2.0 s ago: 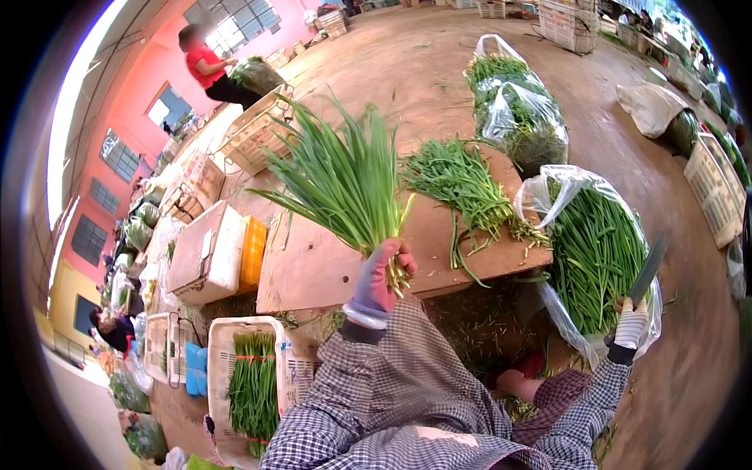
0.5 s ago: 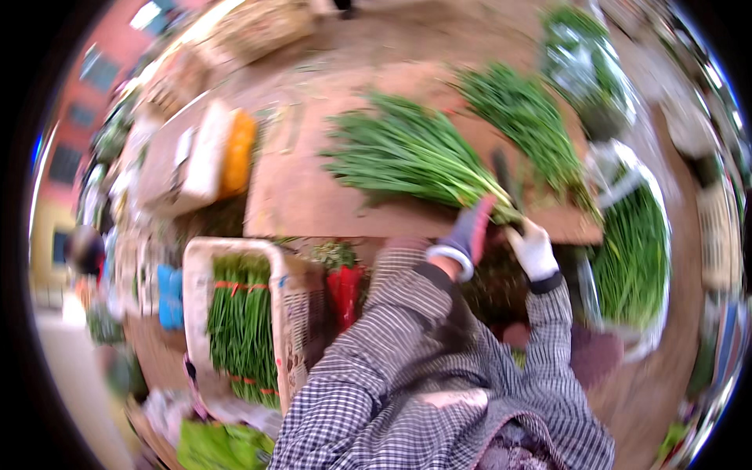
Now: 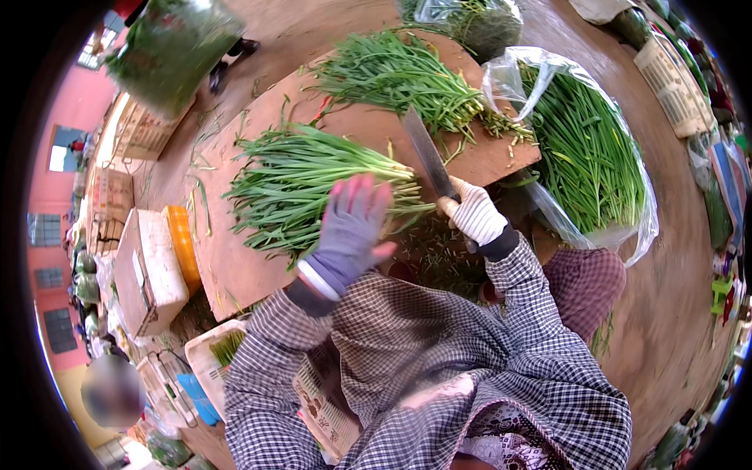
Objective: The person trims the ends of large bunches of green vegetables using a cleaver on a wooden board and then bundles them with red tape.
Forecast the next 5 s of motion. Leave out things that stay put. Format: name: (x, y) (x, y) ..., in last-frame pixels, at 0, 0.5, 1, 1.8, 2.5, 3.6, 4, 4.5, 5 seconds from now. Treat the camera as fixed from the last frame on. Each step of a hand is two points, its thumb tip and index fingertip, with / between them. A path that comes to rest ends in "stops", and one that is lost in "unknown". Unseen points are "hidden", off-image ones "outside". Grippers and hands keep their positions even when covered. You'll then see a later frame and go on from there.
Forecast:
bunch of green chives: (313, 183) (295, 184) (293, 189) (293, 216) (308, 215) (310, 218) (316, 207) (322, 200) (333, 216)
steel cleaver with dark handle: (429, 159) (442, 152) (423, 152) (431, 153) (427, 180) (436, 134) (442, 137) (448, 160) (448, 160)
left hand: (390, 245)/(386, 183) (373, 185)/(349, 146) (383, 206)/(351, 138) (381, 196)/(351, 144) (384, 201)/(367, 157) (384, 209)/(372, 163) (385, 221)/(394, 171) (413, 254)/(406, 206) (383, 231)/(409, 215)
right hand: (441, 200)/(437, 179) (452, 199)/(450, 174) (432, 207)/(439, 176) (433, 190)/(439, 166) (439, 208)/(451, 209) (460, 161)/(472, 166) (470, 143)/(485, 134) (416, 203)/(412, 174) (412, 240)/(414, 216)

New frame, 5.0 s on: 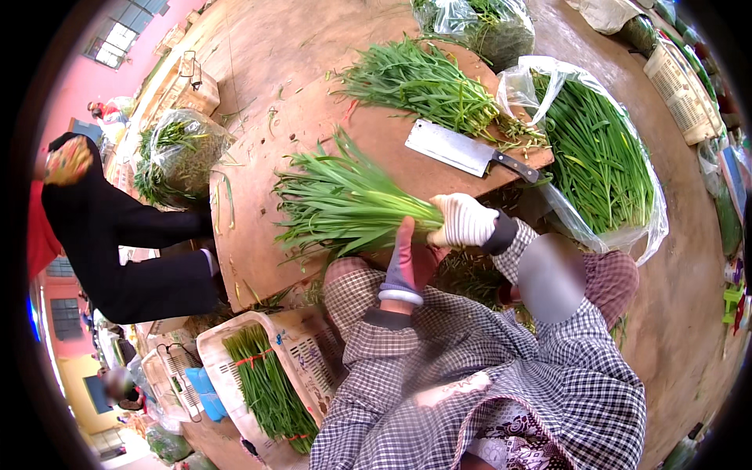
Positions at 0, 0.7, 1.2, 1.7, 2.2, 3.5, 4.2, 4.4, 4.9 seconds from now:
bunch of green chives: (358, 209) (401, 185) (424, 160) (380, 64) (376, 76) (381, 303) (366, 297) (379, 304) (370, 308)
left hand: (406, 224)/(431, 212) (428, 214)/(427, 197) (432, 196)/(448, 174) (412, 94)/(392, 54) (393, 83)/(382, 66) (322, 336)/(316, 320) (294, 326)/(293, 311) (310, 325)/(308, 309) (295, 339)/(292, 323)
right hand: (433, 235)/(435, 213) (454, 293)/(456, 245) (438, 257)/(438, 234) (390, 167)/(385, 134) (369, 147)/(365, 115) (445, 277)/(448, 240) (474, 276)/(483, 235) (426, 275)/(426, 240) (512, 263)/(517, 245)

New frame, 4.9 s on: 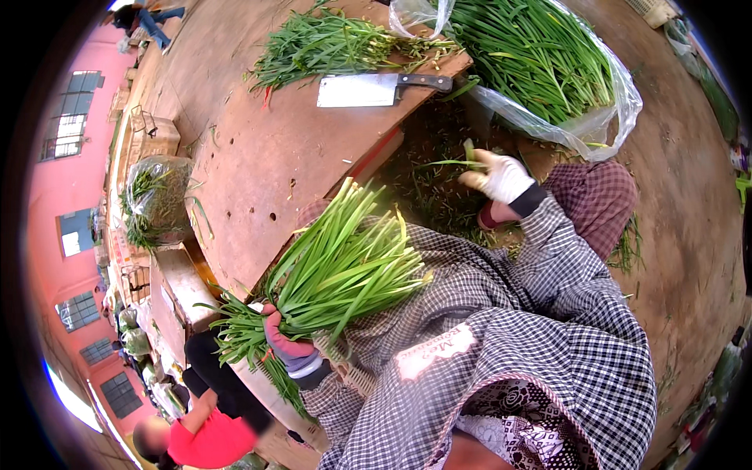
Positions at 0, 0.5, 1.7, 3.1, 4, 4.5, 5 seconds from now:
bunch of green chives: (335, 268) (330, 263) (354, 256) (341, 244) stops
left hand: (274, 316)/(268, 302) (277, 307)/(274, 294) (292, 290)/(291, 280) (286, 280)/(281, 268) (296, 283)/(295, 268) (302, 283)/(305, 267) (299, 287)/(302, 271)
right hand: (462, 181)/(467, 162) (450, 178)/(451, 169) (412, 220)/(417, 217) (468, 175)/(471, 165) (419, 232)/(421, 226) (468, 189)/(465, 184) (467, 203)/(464, 200)

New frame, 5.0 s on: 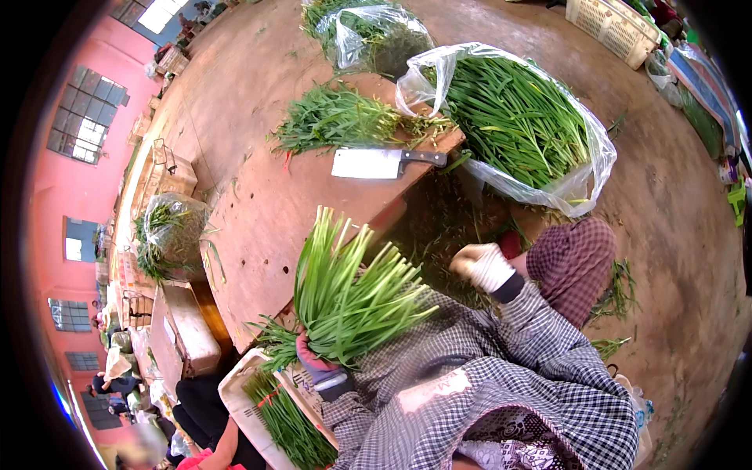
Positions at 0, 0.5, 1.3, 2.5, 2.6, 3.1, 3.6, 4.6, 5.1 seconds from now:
right hand: (461, 264)/(458, 262) (431, 260)/(430, 242) (473, 231)/(467, 234) (496, 229)/(495, 225) (444, 274)/(444, 275) (418, 276)/(416, 279) (447, 284)/(448, 269) (481, 271)/(481, 270) (387, 307)/(389, 304)

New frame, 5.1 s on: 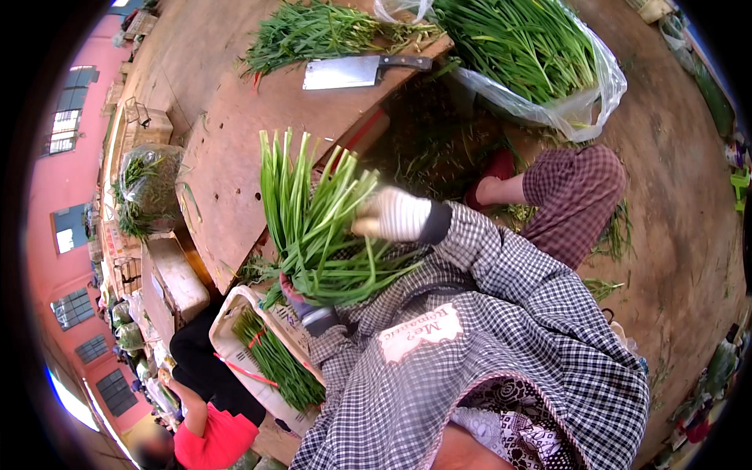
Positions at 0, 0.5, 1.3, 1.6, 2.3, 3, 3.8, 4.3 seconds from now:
bunch of green chives: (317, 233) (334, 242) (326, 250) (327, 248) (329, 250) (318, 248) (304, 251) (262, 201)
left hand: (280, 272)/(286, 257) (275, 275)/(269, 263) (272, 277)/(270, 264) (270, 276)/(268, 264) (274, 275)/(273, 260) (266, 269)/(265, 256) (246, 262)/(246, 250) (215, 189)/(223, 166)
right hand: (365, 226)/(368, 223) (386, 163)/(389, 158) (402, 155)/(404, 160) (347, 147)/(347, 140) (346, 157)/(344, 158) (375, 155)/(364, 147) (368, 160)/(365, 121) (285, 243)/(267, 178)

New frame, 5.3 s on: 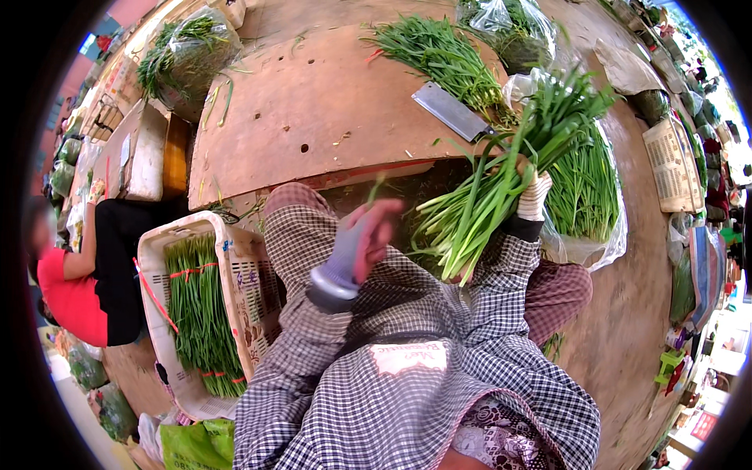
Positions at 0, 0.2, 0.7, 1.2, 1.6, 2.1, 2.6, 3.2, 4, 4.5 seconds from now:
bunch of green chives: (511, 164) (529, 170) (523, 164) (524, 171) (516, 169) (509, 159) (397, 144) (416, 149) (393, 138) (394, 136)
left hand: (383, 209)/(399, 207) (376, 244)/(374, 227) (444, 238)/(446, 250) (411, 205)/(407, 182) (389, 161)/(405, 160) (390, 186)/(387, 162) (402, 200)/(422, 198) (400, 196)/(421, 194) (395, 183)/(421, 180) (390, 182)/(419, 176)
right hand: (527, 160)/(514, 152) (541, 158)/(534, 150) (532, 148)/(521, 145) (556, 165)/(520, 136) (550, 156)/(524, 132) (538, 144)/(498, 125) (457, 163)/(447, 162) (433, 191)/(431, 183) (435, 201)/(442, 205) (412, 219)/(418, 213)

